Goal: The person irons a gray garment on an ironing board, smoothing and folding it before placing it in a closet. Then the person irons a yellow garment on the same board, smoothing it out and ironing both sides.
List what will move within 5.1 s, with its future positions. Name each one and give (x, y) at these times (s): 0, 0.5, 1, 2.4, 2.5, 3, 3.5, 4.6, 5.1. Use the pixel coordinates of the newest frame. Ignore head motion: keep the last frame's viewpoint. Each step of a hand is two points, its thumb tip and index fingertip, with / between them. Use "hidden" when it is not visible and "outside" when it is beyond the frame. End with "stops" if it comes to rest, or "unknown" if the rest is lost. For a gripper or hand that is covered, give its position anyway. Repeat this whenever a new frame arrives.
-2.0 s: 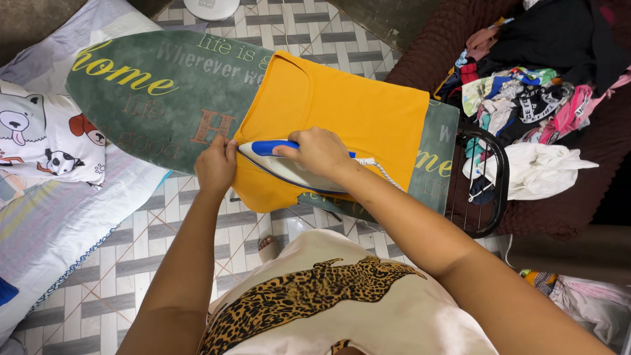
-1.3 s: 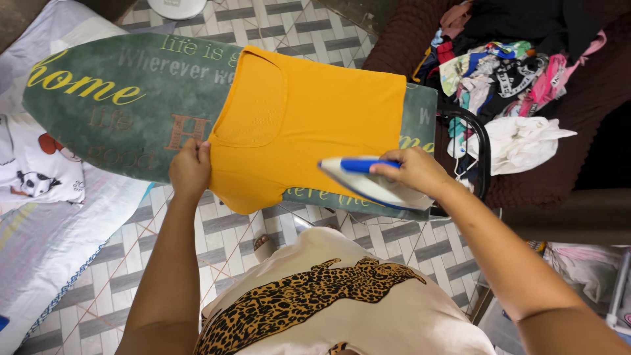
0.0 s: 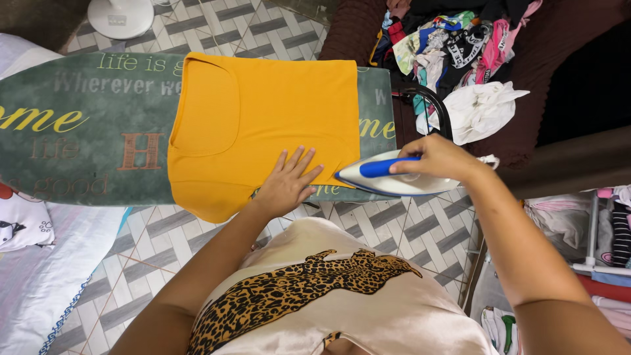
blue and white iron: (396, 175) (388, 170) (385, 172) (383, 135) (365, 129) (333, 125) (324, 149) (301, 138) (310, 142)
left hand: (315, 191)/(321, 167) (314, 189)/(312, 160) (312, 192)/(311, 161) (329, 184)/(326, 149) (299, 163)/(289, 132) (278, 176)/(248, 136) (269, 165)/(242, 131) (224, 143)/(221, 143) (221, 142)/(219, 141)
right hand: (395, 172)/(402, 165) (385, 166)/(392, 160) (378, 170)/(386, 162) (383, 117)/(387, 119) (365, 111)/(370, 114) (325, 111)/(337, 109) (316, 140)/(323, 136) (289, 128)/(303, 122) (297, 137)/(310, 131)

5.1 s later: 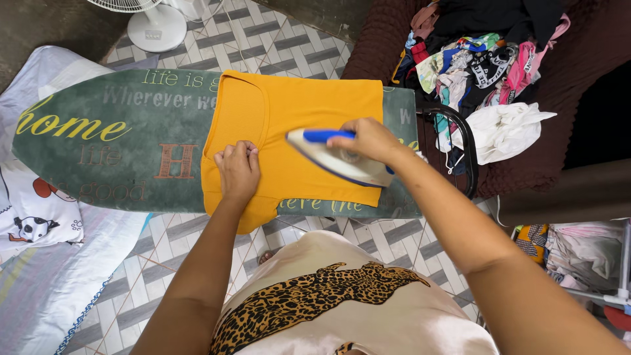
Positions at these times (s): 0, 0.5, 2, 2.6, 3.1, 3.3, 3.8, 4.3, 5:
blue and white iron: (341, 155) (362, 179) (388, 166) (326, 139) (323, 144) (321, 135) (324, 140) (367, 147) (383, 161)
left hand: (255, 152)/(253, 150) (267, 154)/(258, 152) (263, 153)/(257, 149) (261, 133)/(257, 133) stops
right hand: (330, 150)/(341, 144) (355, 177)/(361, 167) (383, 156)/(389, 151) (316, 129)/(328, 121) (310, 133)/(322, 126) (309, 124)/(325, 121) (311, 125)/(326, 120) (361, 138)/(371, 132) (377, 148)/(384, 144)

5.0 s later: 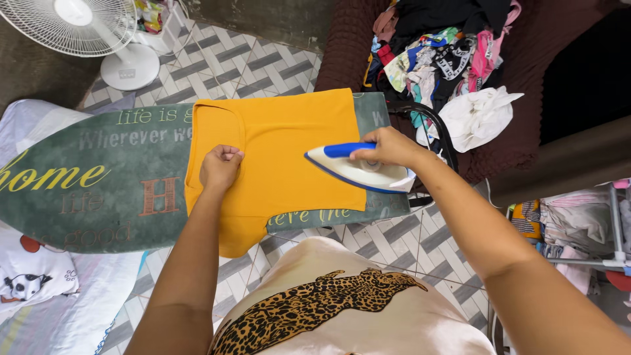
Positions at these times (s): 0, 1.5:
blue and white iron: (360, 166) (430, 101)
left hand: (240, 155)/(235, 155) (338, 189)/(325, 153)
right hand: (351, 154)/(359, 149) (425, 129)/(435, 116)

